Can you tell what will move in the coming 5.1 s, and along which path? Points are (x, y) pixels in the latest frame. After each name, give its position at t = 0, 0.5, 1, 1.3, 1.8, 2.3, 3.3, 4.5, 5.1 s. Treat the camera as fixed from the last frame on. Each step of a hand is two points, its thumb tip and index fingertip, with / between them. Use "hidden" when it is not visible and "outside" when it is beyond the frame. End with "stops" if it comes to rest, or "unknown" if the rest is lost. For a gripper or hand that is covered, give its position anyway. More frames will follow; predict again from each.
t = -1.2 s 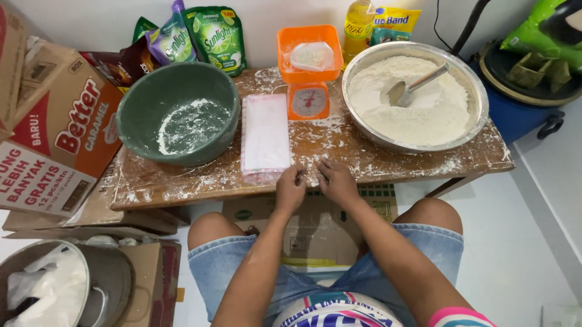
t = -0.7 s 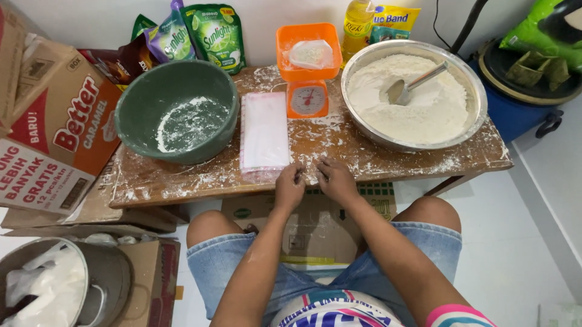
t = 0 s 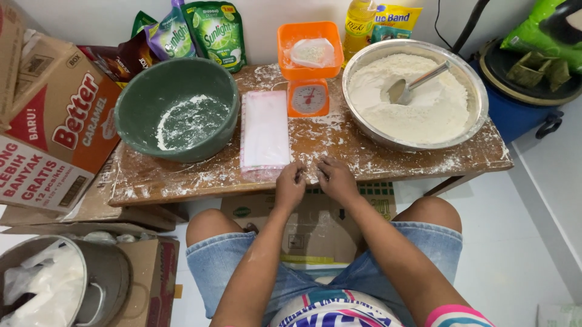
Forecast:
small clear plastic bag of flour: (311, 53) (311, 53) (311, 53) (311, 53) (311, 53) (311, 53) (311, 47) (305, 40) (310, 31)
left hand: (303, 179)/(306, 171) (303, 178)/(306, 171) (302, 178)/(306, 170) (303, 178)/(305, 170) (303, 178)/(305, 170) (304, 174)/(307, 165) (297, 40)/(293, 43) (283, 20)/(282, 25) (299, 5)/(296, 7)
right hand: (317, 174)/(317, 166) (316, 174)/(317, 166) (317, 173)/(317, 166) (317, 174)/(317, 166) (318, 174)/(318, 166) (317, 170)/(317, 161) (324, 35)/(324, 32) (316, 19)/(319, 18) (326, 9)/(335, 7)

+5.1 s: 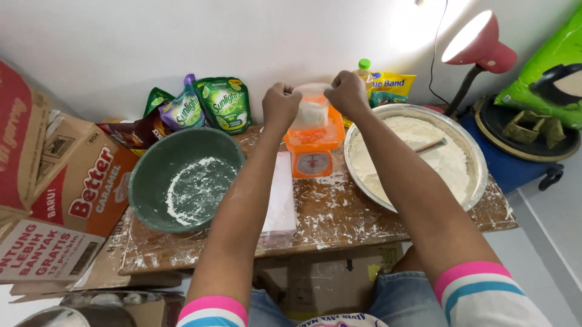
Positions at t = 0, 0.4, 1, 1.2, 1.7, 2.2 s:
small clear plastic bag of flour: (310, 111) (350, 99) (372, 137) (375, 148) (380, 153) (386, 153)
left hand: (299, 97)/(296, 96) (336, 78)/(334, 83) (361, 122)/(358, 127) (363, 144)/(361, 141) (371, 145)/(368, 152) (375, 145)/(369, 155)
right hand: (324, 91)/(332, 89) (369, 76)/(374, 77) (385, 117)/(392, 117) (385, 132)/(388, 131) (386, 142)/(389, 137) (401, 155)/(399, 140)

